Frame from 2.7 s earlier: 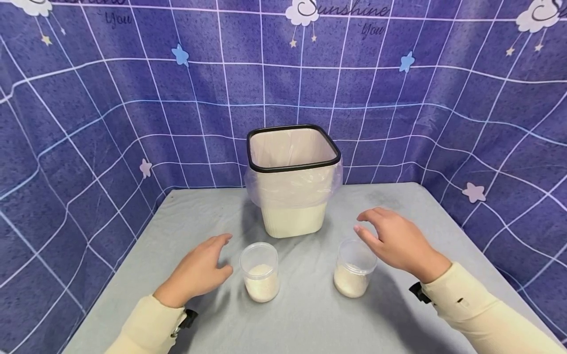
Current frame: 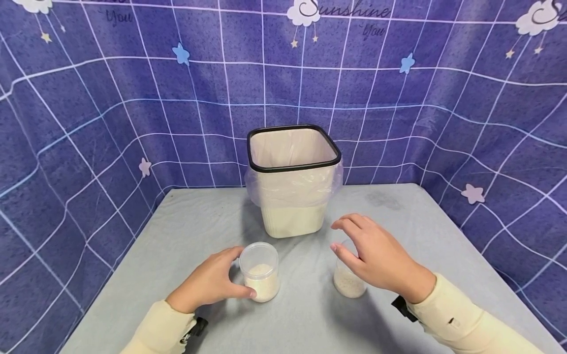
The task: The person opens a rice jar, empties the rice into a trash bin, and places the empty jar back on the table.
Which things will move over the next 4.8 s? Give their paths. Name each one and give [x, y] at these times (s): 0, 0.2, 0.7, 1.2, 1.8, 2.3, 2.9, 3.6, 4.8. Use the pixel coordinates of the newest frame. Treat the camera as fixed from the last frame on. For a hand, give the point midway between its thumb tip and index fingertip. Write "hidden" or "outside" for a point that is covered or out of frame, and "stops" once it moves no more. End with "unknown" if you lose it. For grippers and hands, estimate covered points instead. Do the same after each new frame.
clear plastic rice jar: [260, 276] [260, 276] [260, 276] [260, 276] [261, 275] [264, 273] [265, 265] [267, 262] [272, 257]
translucent round jar lid: [259, 260] [259, 260] [259, 260] [259, 259] [261, 259] [266, 256] [267, 248] [270, 245] [277, 244]
left hand: [248, 272] [250, 272] [255, 272] [256, 274] [256, 273] [259, 271] [262, 264] [263, 260] [269, 257]
right hand: [327, 236] [328, 237] [328, 239] [324, 240] [321, 243] [319, 243] [316, 237] [309, 237] [288, 242]

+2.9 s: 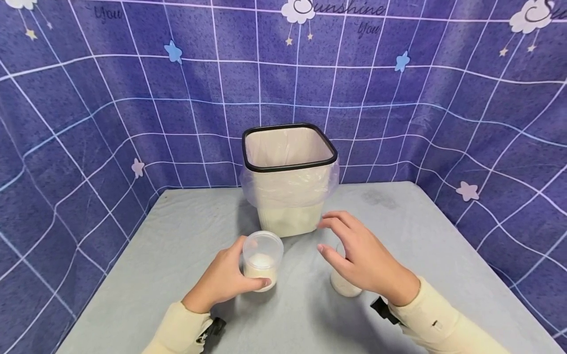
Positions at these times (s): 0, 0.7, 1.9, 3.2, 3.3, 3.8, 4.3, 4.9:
clear plastic rice jar: [261, 265] [263, 263] [268, 258] [276, 263] stops
translucent round jar lid: [263, 249] [267, 246] [273, 245] [282, 251] stops
left hand: [258, 265] [259, 262] [266, 258] [273, 262] stops
right hand: [312, 237] [305, 238] [285, 242] [265, 250] [265, 250] [262, 249] [268, 252] [268, 249]

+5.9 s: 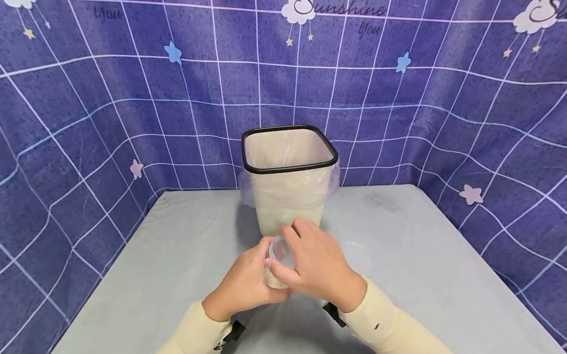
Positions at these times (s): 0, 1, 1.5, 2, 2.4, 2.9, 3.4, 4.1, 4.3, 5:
clear plastic rice jar: [278, 268] [278, 274] [278, 276] [278, 277] [277, 278] [277, 279] stops
left hand: [282, 267] [283, 273] [283, 275] [285, 276] [283, 277] stops
right hand: [272, 254] [273, 260] [273, 260] [273, 261] [272, 262] [272, 261] [269, 258] [268, 260] [267, 260] [264, 264]

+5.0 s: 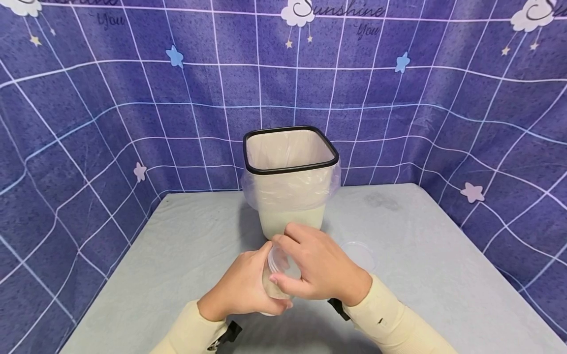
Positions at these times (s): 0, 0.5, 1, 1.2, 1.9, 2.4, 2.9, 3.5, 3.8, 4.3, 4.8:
clear plastic rice jar: [277, 281] [277, 287] [277, 285] [277, 281] [279, 268] [278, 268] [280, 270] [281, 272] [280, 275] [279, 277] [276, 281]
left hand: [282, 279] [283, 288] [282, 286] [281, 281] [272, 265] [271, 267] [274, 269] [277, 269] [278, 272] [280, 275] [279, 280]
right hand: [267, 263] [265, 267] [265, 268] [265, 264] [271, 243] [274, 248] [275, 251] [275, 252] [275, 255] [273, 257] [271, 261]

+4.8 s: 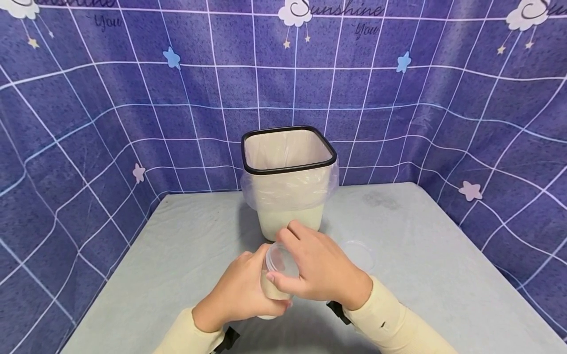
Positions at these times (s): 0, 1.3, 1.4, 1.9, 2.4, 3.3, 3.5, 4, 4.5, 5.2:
clear plastic rice jar: [276, 281] [276, 292] [276, 292] [274, 293] [271, 289] [272, 272] [274, 274] [278, 275] stops
translucent round jar lid: [284, 261] [285, 271] [285, 272] [284, 274] [283, 270] [282, 254] [284, 256] [288, 256] stops
left hand: [279, 281] [281, 293] [282, 294] [280, 294] [278, 290] [271, 273] [273, 273] [277, 273] [278, 274] [279, 278]
right hand: [270, 262] [265, 273] [265, 273] [264, 274] [264, 273] [267, 253] [268, 251] [269, 253] [271, 254] [271, 257]

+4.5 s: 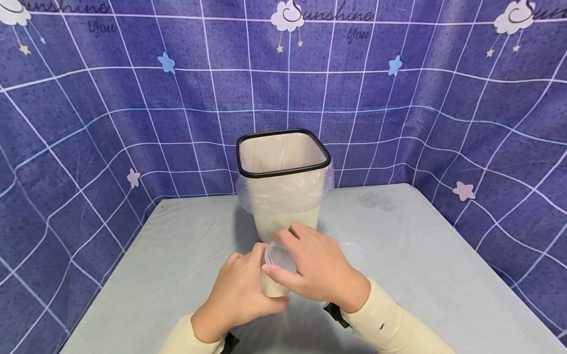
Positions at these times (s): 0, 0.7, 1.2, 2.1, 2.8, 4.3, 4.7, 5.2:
clear plastic rice jar: [274, 279] [273, 282] [272, 285] [271, 293] [270, 296] [275, 276] stops
translucent round jar lid: [283, 260] [283, 261] [282, 263] [281, 270] [281, 272] [285, 257] stops
left hand: [273, 277] [274, 280] [277, 284] [278, 292] [277, 294] [273, 277] [274, 278] [275, 282]
right hand: [265, 256] [266, 260] [265, 261] [263, 268] [260, 271] [271, 257] stops

